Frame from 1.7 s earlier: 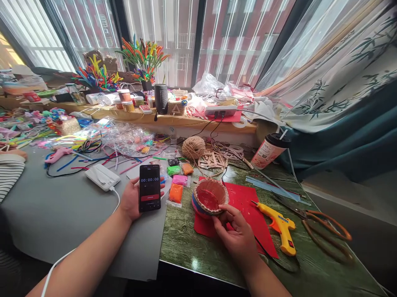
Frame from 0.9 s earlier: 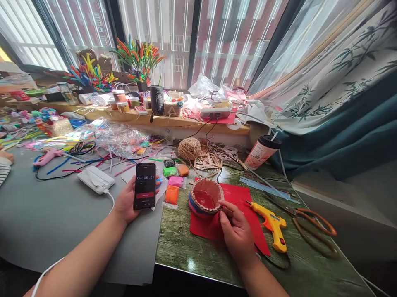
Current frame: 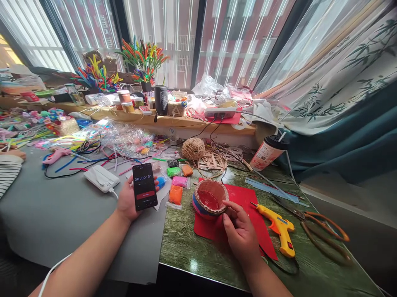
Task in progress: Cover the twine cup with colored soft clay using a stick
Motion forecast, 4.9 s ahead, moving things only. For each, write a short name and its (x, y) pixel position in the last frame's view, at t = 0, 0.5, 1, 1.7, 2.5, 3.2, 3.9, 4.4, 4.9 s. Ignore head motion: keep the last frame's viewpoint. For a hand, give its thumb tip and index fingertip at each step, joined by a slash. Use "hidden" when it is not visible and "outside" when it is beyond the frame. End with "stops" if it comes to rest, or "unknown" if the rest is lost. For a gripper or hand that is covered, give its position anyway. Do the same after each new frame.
black smartphone: (145, 186) (123, 154) (124, 157) (135, 154) stops
clay-covered twine cup: (210, 199) (209, 200) (207, 197) (210, 187) (226, 202) (224, 200) (211, 196) (211, 205) (215, 196)
left hand: (137, 176)/(151, 173) (121, 138)/(125, 140) (126, 134)/(125, 134) (210, 198)/(195, 167) (227, 215)/(216, 179) (212, 192)/(211, 183) (197, 179)/(209, 179) (189, 173)/(197, 159) (179, 193)/(177, 186)
right hand: (222, 213)/(221, 203) (223, 214)/(220, 202) (222, 212)/(219, 201) (219, 210)/(229, 190) (238, 217)/(242, 191) (223, 214)/(246, 193) (208, 224)/(230, 194) (203, 224)/(225, 192) (210, 212)/(230, 186)

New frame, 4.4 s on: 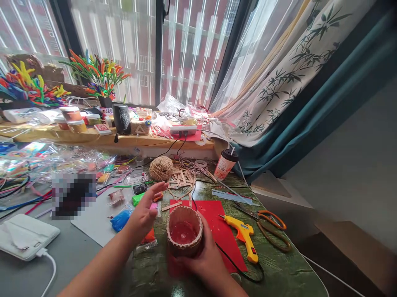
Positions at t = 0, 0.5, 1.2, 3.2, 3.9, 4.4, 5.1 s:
clay-covered twine cup: (184, 232) (188, 220) (187, 215) stops
bag of bright orange clay: (148, 237) (146, 231) (169, 253) (198, 262) (198, 266) (194, 286) (195, 270)
left hand: (155, 207)/(166, 183) (149, 226)/(146, 218) (177, 239)/(168, 241) (208, 288)/(188, 282) (191, 279)/(182, 284) outside/(206, 273) (200, 287)/(195, 270)
right hand: (178, 259)/(197, 212) (184, 239)/(201, 204) (181, 274)/(173, 257) (198, 268)/(199, 270) (202, 290)/(208, 294) (204, 296)/outside (200, 276)/(203, 274)

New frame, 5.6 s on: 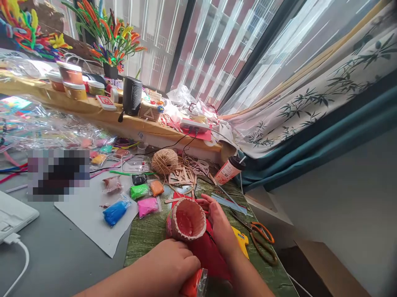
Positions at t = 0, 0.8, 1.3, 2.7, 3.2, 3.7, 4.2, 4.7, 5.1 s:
bag of bright orange clay: (194, 283) (186, 276) (189, 269) (187, 262) (188, 267) (186, 251) hidden hidden hidden
wooden craft stick: (174, 200) (187, 192) (217, 194) (211, 275) (209, 281) (217, 266) (223, 249) (224, 241) (232, 238)
left hand: outside/(190, 281) outside/(187, 272) outside/(189, 268) (199, 289)/(197, 254) outside/(196, 258) (193, 273)/(195, 236) (172, 215)/(167, 205) (178, 221)/(179, 195) (186, 237)/(182, 198)
right hand: (206, 200)/(196, 193) (188, 192)/(186, 188) (218, 202)/(214, 191) (216, 273)/(207, 281) (207, 273)/(206, 282) (217, 271)/(206, 272) (224, 254)/(217, 258) (220, 239)/(212, 237) (230, 242)/(221, 239)

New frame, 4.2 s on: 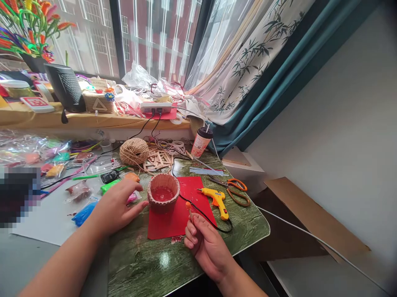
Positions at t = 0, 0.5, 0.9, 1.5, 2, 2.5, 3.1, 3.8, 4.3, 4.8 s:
clay-covered twine cup: (163, 194) (162, 198) (160, 205) (164, 211) stops
wooden craft stick: (189, 212) (186, 205) (193, 200) (164, 218) (160, 216) (166, 212) (174, 210) (162, 212) (165, 207) (162, 218)
left hand: (146, 200)/(142, 193) (153, 204)/(150, 181) (162, 214)/(155, 183) (164, 228)/(159, 191) (163, 226)/(159, 191) (162, 225)/(159, 191) (162, 225)/(158, 191) (160, 226)/(159, 192) stops
right hand: (196, 216)/(193, 221) (189, 205)/(186, 206) (198, 204)/(194, 205) (178, 235)/(167, 216) (174, 233)/(162, 215) (180, 224)/(167, 210) (187, 224)/(176, 208) (176, 227)/(164, 212) (181, 217)/(167, 206) (179, 228)/(166, 215)

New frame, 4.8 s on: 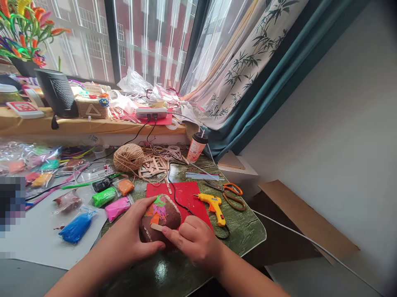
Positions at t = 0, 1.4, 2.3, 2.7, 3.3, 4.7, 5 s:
wooden craft stick: (158, 228) (162, 217) (160, 215) (163, 210) (164, 207) (160, 217) (162, 216)
right hand: (175, 239)/(161, 225) (179, 231)/(165, 218) (177, 226)/(164, 215) (178, 223)/(166, 211) (176, 220)/(167, 208) (172, 232)/(162, 218) (175, 231)/(164, 217)

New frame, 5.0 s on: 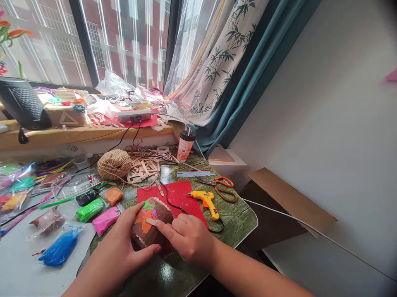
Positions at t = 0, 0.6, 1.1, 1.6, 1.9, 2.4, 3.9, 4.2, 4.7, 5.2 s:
wooden craft stick: (153, 222) (155, 218) (161, 209) (167, 208) (165, 218) (169, 220) (162, 223) (162, 219) (153, 231) (154, 229)
left hand: (152, 239)/(143, 206) (152, 239)/(142, 206) (152, 239)/(142, 205) (152, 240)/(142, 206) (153, 242)/(145, 206) (154, 247)/(149, 207) (152, 247)/(147, 207) stops
right hand: (167, 235)/(155, 222) (169, 232)/(156, 216) (176, 225)/(162, 208) (172, 214)/(168, 213) (173, 223)/(174, 230) (179, 225)/(176, 232) (165, 229)/(167, 240) (167, 225)/(167, 236) (156, 237)/(169, 254) (157, 229)/(167, 249)

